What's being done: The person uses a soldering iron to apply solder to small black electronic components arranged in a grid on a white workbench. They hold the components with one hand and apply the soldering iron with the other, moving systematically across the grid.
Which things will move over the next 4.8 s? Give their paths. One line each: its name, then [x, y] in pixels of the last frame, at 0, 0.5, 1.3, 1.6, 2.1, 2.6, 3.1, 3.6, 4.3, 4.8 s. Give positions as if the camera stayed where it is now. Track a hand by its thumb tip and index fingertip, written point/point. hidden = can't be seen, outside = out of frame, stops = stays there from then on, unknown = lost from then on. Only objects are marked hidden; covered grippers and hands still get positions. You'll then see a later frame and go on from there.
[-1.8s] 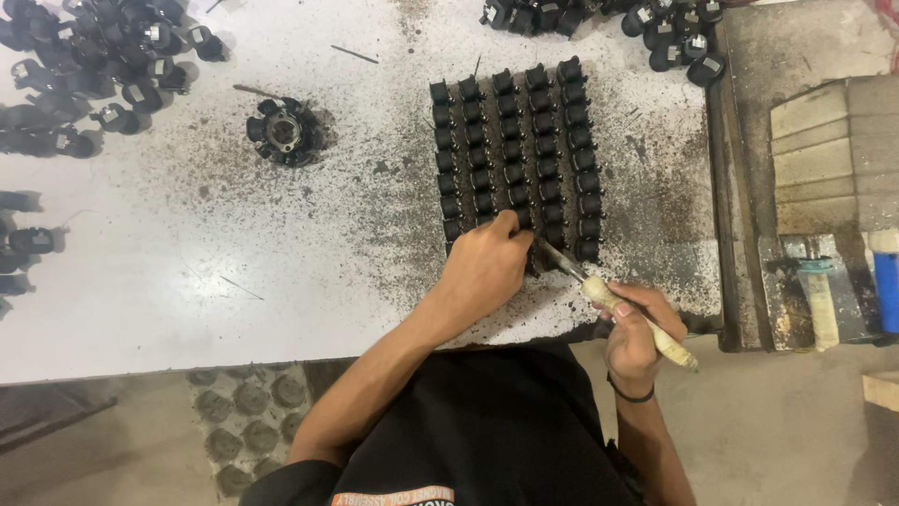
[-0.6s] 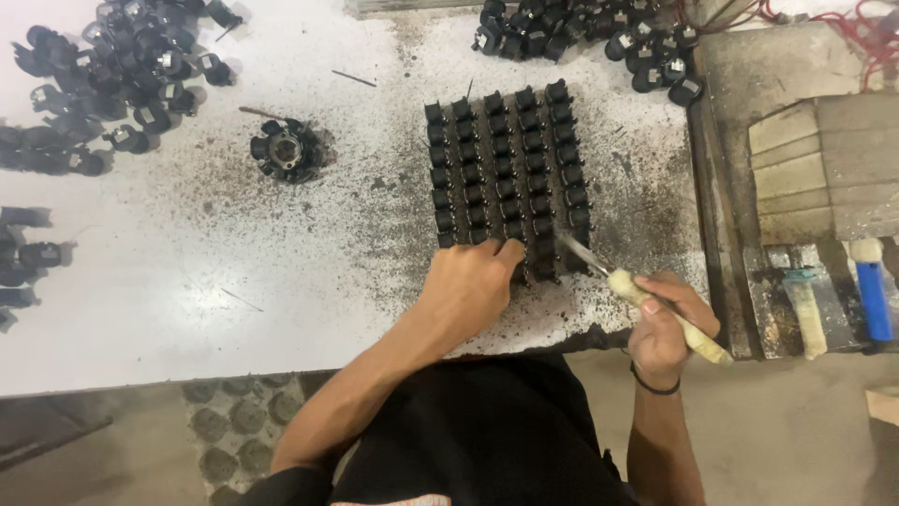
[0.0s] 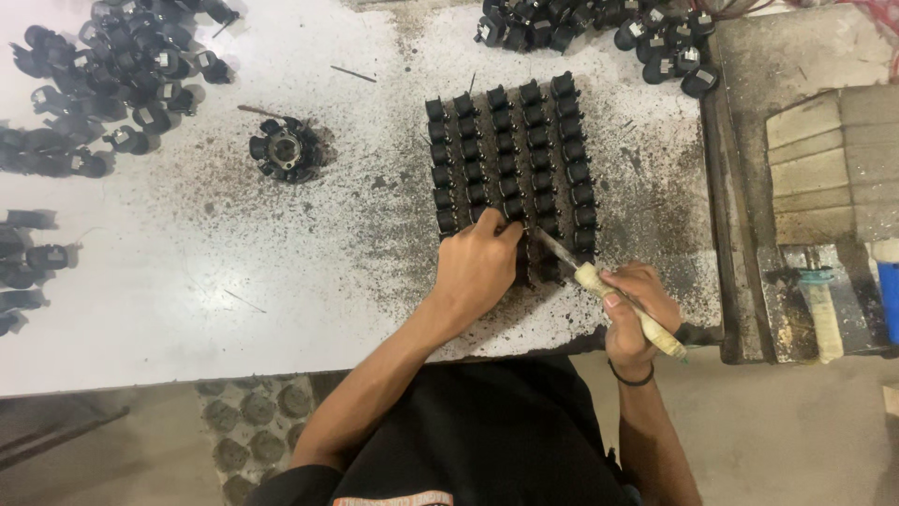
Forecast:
cream-handled soldering iron: [604, 290] [616, 276] [613, 283] [608, 283] [616, 260] [595, 261] [603, 254] [605, 254] [602, 246] [605, 230]
left hand: [506, 243]/[515, 230] [514, 242]/[522, 229] [514, 232]/[522, 225] [511, 236]/[516, 229] [524, 225]/[539, 212] [499, 221]/[510, 207] [504, 215]/[509, 212] [508, 213]/[513, 209] [511, 205]/[513, 200] [498, 178]/[511, 154]
right hand: [611, 300]/[608, 276] [631, 283]/[621, 263] [626, 287]/[621, 268] [616, 291]/[613, 272] [629, 267]/[627, 251] [603, 274]/[599, 251] [618, 258]/[608, 244] [619, 260]/[611, 241] [611, 257]/[603, 238] [619, 236]/[612, 216]

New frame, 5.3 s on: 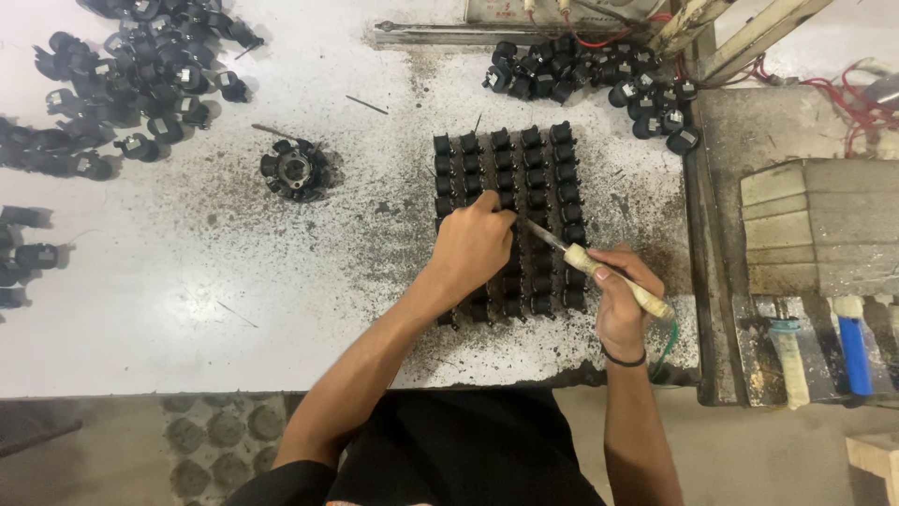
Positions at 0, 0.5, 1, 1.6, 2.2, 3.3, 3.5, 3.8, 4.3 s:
cream-handled soldering iron: [591, 267] [600, 260] [601, 263] [601, 262] [707, 308] [810, 332] stops
blue-handled soldering iron: [848, 312] [848, 312] [848, 312] [848, 312] [848, 312] [844, 309] [854, 346] [775, 422] [619, 291]
thin solder wire: hidden hidden hidden hidden hidden [573, 376] [568, 368] [619, 390] hidden
left hand: [502, 229]/[507, 222] [502, 230]/[508, 224] [505, 230]/[509, 225] [505, 228]/[511, 222] [498, 217]/[501, 212] [567, 383]/[566, 375] [561, 379]/[564, 368] [606, 387]/[615, 391] [605, 315]/[620, 318]
right hand: [602, 271]/[595, 254] [616, 261]/[606, 246] [617, 264]/[607, 251] [619, 268]/[610, 253] [729, 317]/[725, 298] [841, 333]/[871, 330] [843, 367]/[874, 369] [750, 449]/[775, 450] [603, 366]/[649, 297]

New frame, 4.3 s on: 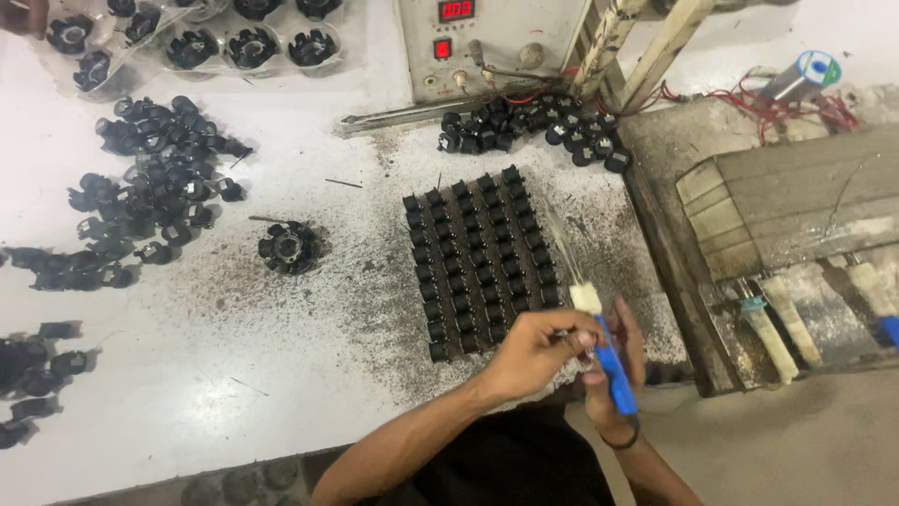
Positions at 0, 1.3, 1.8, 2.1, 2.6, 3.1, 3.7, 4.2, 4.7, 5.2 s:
blue-handled soldering iron: [587, 302] [544, 217] [547, 216] [547, 216] [546, 214] [553, 226] [550, 225] [554, 223] [550, 225] [561, 246]
left hand: [585, 328]/[600, 328] [456, 200]/[459, 196] [459, 202]/[459, 205] [456, 203]/[460, 201] [459, 199]/[458, 198] [458, 214]/[462, 209] [462, 214]/[465, 213] [462, 216]/[464, 215] [464, 212]/[465, 210] [462, 228]/[467, 223]
right hand: [591, 375]/[621, 305] [549, 214]/[542, 204] [555, 210]/[547, 205] [555, 213]/[547, 203] [551, 212]/[544, 202] [561, 223]/[556, 215] [558, 219]/[550, 211] [561, 217]/[554, 211] [558, 220]/[550, 212] [570, 241]/[565, 233]

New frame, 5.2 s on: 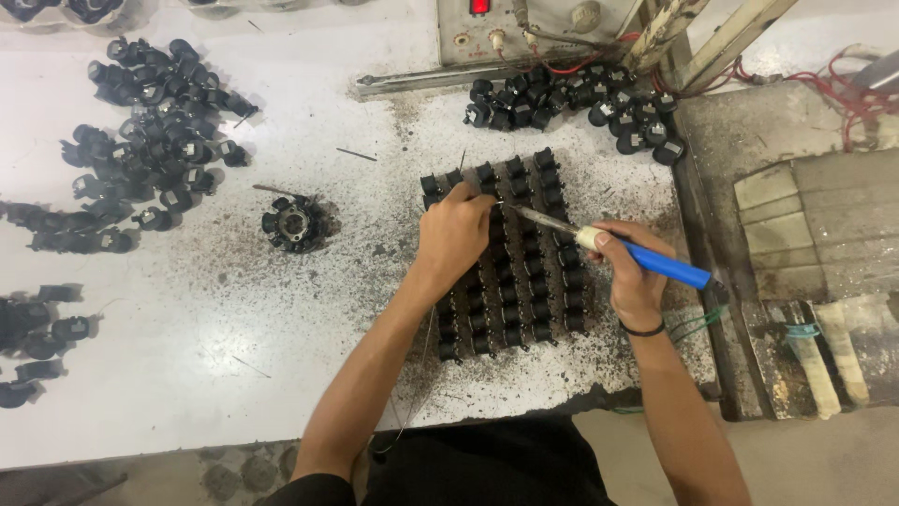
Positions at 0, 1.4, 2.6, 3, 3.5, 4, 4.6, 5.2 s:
blue-handled soldering iron: [594, 239] [593, 237] [617, 237] [594, 260] [596, 259] [598, 259] [599, 258] [641, 208]
thin solder wire: [428, 330] [437, 327] [432, 330] [419, 381] [423, 384] [423, 385] [423, 383] [413, 402]
left hand: [485, 209]/[491, 203] [490, 212]/[493, 208] [489, 202]/[486, 197] [492, 232]/[498, 224] [495, 233]/[498, 228] [495, 235]/[501, 226] [495, 229]/[498, 224] [500, 196]/[528, 195]
right hand: [605, 234]/[599, 224] [605, 230]/[594, 224] [625, 236]/[618, 222] [604, 258]/[598, 244] [606, 255]/[598, 243] [612, 254]/[600, 245] [612, 254]/[604, 242] [658, 203]/[644, 192]

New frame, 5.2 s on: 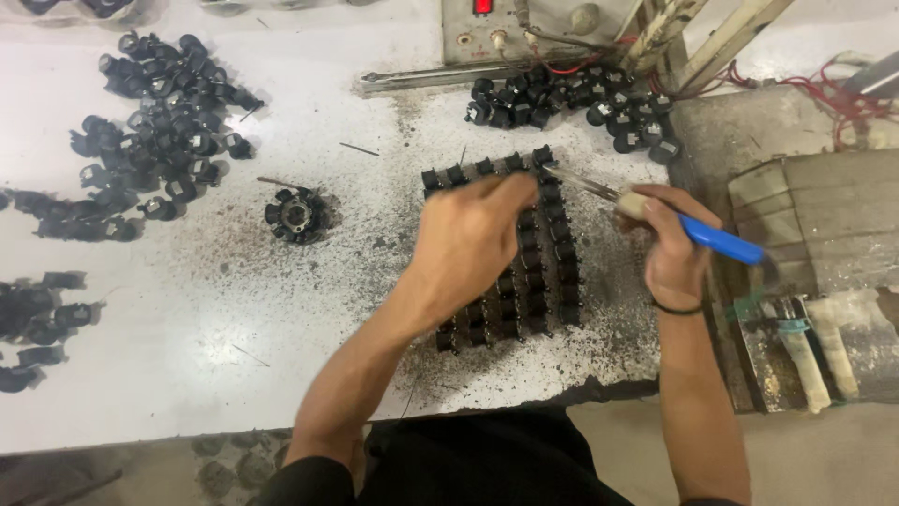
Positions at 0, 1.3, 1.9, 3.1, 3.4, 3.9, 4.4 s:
blue-handled soldering iron: [638, 207] [600, 203] [603, 205] [605, 201] [615, 215] stops
thin solder wire: [412, 391] [418, 329] [421, 330] [423, 326] [427, 318] [430, 325] [427, 333]
left hand: [500, 190]/[527, 189] [505, 170]/[508, 169] [506, 173]/[507, 173] [507, 170]/[505, 171] [504, 173]/[505, 171] [512, 188]/[514, 187] [509, 193]/[511, 193]
right hand: [654, 201]/[641, 191] [609, 198]/[597, 187] [615, 198]/[604, 189] [609, 199]/[602, 185] [628, 208]/[618, 198] stops

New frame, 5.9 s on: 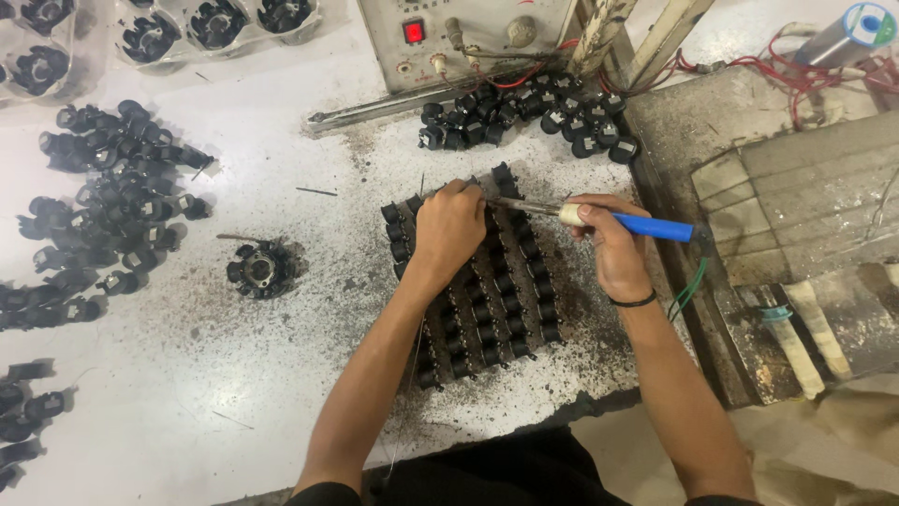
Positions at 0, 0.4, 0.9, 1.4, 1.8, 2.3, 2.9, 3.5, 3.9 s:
blue-handled soldering iron: [577, 215] [584, 238] [585, 232] [574, 232] [578, 231] [576, 232] [577, 231] [597, 255] [592, 261]
thin solder wire: [417, 344] [421, 356] [421, 352] [420, 332] [418, 345] [420, 346] [421, 345] [388, 398] [397, 416]
left hand: [480, 200]/[477, 201] [482, 220]/[485, 213] [482, 216]/[485, 219] [480, 217]/[484, 211] [482, 216]/[482, 213] [483, 215]/[482, 212] [484, 216]/[483, 214] [372, 172]/[396, 155] [480, 239]/[487, 232]
right hand: [592, 207]/[579, 201] [593, 233]/[582, 225] [593, 225]/[581, 219] [584, 223]/[571, 219] [585, 224]/[572, 218] [587, 224]/[574, 216] [587, 225]/[575, 217] [604, 250]/[593, 237] [600, 254]/[589, 245]

